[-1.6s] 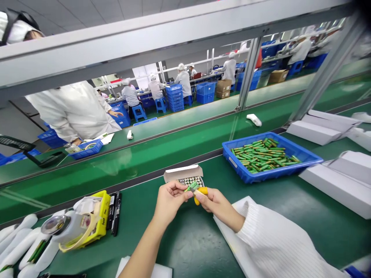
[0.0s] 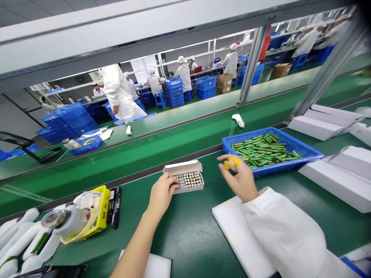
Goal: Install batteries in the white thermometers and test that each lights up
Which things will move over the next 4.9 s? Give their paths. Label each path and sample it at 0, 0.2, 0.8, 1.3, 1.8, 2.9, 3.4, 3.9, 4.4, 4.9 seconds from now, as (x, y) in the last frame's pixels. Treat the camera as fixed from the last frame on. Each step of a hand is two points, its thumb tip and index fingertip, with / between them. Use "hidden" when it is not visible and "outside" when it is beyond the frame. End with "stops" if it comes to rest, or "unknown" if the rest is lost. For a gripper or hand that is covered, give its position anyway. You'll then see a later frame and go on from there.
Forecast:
white thermometer: (238, 120) (238, 120) (238, 120) (238, 120) (238, 120) (238, 120) (238, 120) (238, 120) (195, 126) (198, 88)
small knife with cream handle: (232, 164) (195, 193) (196, 190) (194, 190) (197, 187) (248, 154) (217, 171) (221, 182) stops
pair of green batteries: hidden hidden (175, 179) (189, 180) (191, 183) hidden hidden hidden hidden hidden
left hand: (176, 184)/(179, 185) (176, 186)/(179, 185) (173, 175)/(173, 173) (187, 182)/(185, 176) (193, 189)/(187, 185) (171, 181)/(172, 177) (178, 185)/(182, 184) (185, 152)/(188, 154) (194, 136)/(193, 137) (189, 115)/(185, 111)
right hand: (222, 165)/(220, 160) (192, 201)/(183, 188) (192, 200)/(185, 191) (193, 191)/(197, 202) (196, 186)/(199, 195) (231, 159)/(234, 157) (219, 172)/(219, 178) (247, 156)/(250, 151) (245, 153)/(244, 156) (247, 147)/(247, 152)

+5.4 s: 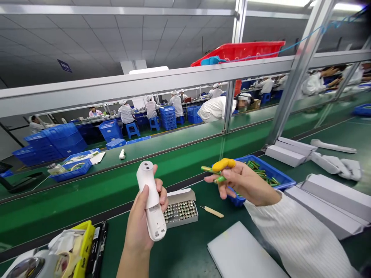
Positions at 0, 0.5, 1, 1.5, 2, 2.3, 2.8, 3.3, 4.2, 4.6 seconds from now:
white thermometer: (151, 199) (127, 199) (130, 195) (132, 194) (135, 195) (132, 194) (132, 194) (137, 194) (146, 187) (144, 191)
green battery: (208, 169) (146, 204) (149, 212) (150, 213) (162, 203) (146, 206) (148, 207) (151, 205) hidden hidden
green battery: (220, 180) (155, 224) (163, 215) hidden hidden hidden (161, 194) (163, 195) hidden hidden
left hand: (149, 183)/(151, 166) (124, 181)/(138, 186) (125, 180)/(138, 185) (127, 180)/(138, 183) (129, 181)/(139, 184) (127, 182)/(138, 183) (128, 181)/(141, 184) (130, 182)/(139, 178) (129, 185)/(133, 172) (137, 185)/(120, 167)
right hand: (220, 171)/(213, 174) (156, 210)/(151, 217) (153, 218)/(154, 220) (156, 217)/(149, 220) (158, 204)/(161, 210) (153, 210)/(155, 224) (154, 202)/(154, 199) (157, 194)/(156, 196) (157, 199)/(156, 183) (153, 199)/(154, 188)

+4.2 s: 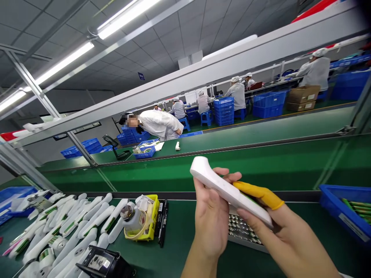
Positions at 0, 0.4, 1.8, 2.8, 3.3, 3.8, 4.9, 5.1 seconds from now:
white thermometer: (229, 192) (229, 196) (227, 194) (228, 196) (229, 195) (227, 195) (228, 199) (233, 202)
left hand: (214, 184)/(210, 169) (227, 187)/(194, 159) (222, 185)/(198, 163) (223, 183)/(198, 162) (222, 183)/(198, 163) (221, 183)/(196, 162) (214, 195)/(195, 158) (217, 196)/(200, 158)
right hand: (238, 209)/(232, 188) (239, 209)/(230, 193) (239, 201)/(231, 196) (238, 201)/(237, 211) (238, 200)/(234, 205) (238, 201)/(234, 204) (241, 209)/(241, 226) (240, 210)/(242, 225)

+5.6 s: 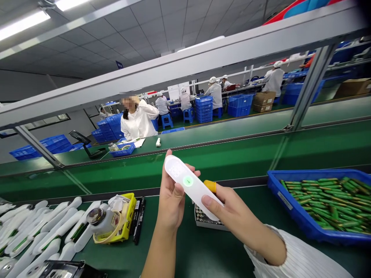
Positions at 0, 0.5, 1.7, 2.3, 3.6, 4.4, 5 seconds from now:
white thermometer: (192, 186) (192, 181) (205, 166) stops
small knife with cream handle: hidden hidden hidden (237, 186) (239, 200) (249, 190) (318, 173)
pair of green batteries: hidden hidden hidden (210, 190) (219, 192) (234, 210) hidden
left hand: (179, 181)/(170, 152) (181, 176)/(171, 154) (207, 212)/(206, 207) (204, 183)/(206, 177) (214, 198)/(211, 195) (213, 189)/(213, 189) (201, 203)/(207, 202)
right hand: (199, 193)/(200, 204) (198, 204)/(200, 201) unknown

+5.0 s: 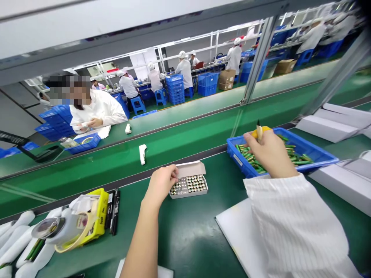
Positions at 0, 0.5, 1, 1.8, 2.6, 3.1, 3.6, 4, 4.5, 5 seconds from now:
small knife with cream handle: (259, 133) (239, 136) (214, 171) (224, 203) (198, 199) (193, 216) (194, 213) (203, 203) (204, 212) (205, 204)
pair of green batteries: hidden hidden hidden hidden (171, 186) (185, 208) (186, 209) (189, 220) (205, 240) hidden
left hand: (174, 179)/(179, 177) (176, 178)/(180, 179) (175, 179)/(178, 182) (176, 181)/(178, 182) (167, 183)/(170, 178) (183, 211)/(179, 201) (188, 218)/(184, 211) (189, 222)/(191, 217) (174, 205)/(174, 204) (175, 183)/(178, 187)
right hand: (246, 136)/(251, 142) (226, 138)/(227, 143) (209, 172)/(212, 187) (218, 205)/(227, 214) (196, 200)/(198, 208) (190, 220)/(195, 231) (194, 208)/(200, 219) (195, 212)/(195, 215) (192, 236)/(196, 230) unknown

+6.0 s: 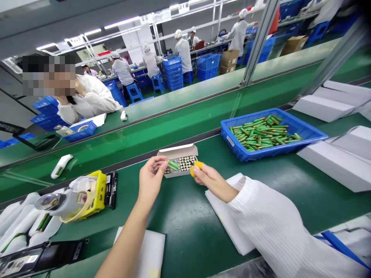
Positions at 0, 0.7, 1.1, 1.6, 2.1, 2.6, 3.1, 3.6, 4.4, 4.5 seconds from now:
small knife with cream handle: (196, 166) (193, 174) (218, 151) (201, 165) (208, 159) (214, 154) (206, 159) (194, 173) (204, 159) (203, 164)
pair of green batteries: (173, 165) (184, 170) (185, 186) (191, 180) hidden hidden hidden hidden hidden hidden
pair of green batteries: hidden hidden hidden hidden hidden hidden hidden (180, 164) (189, 175) (190, 177)
left hand: (167, 161)/(168, 158) (184, 176)/(179, 171) (185, 184)/(181, 182) (182, 177)/(183, 177) (166, 166)/(169, 162) (164, 161)/(168, 162) (167, 162)/(169, 162) (178, 165)/(174, 160) (185, 181)/(186, 176) (188, 181)/(189, 178)
right hand: (194, 167)/(196, 179) (187, 176)/(191, 188) (204, 154)/(206, 168) (187, 174)/(188, 175) unknown

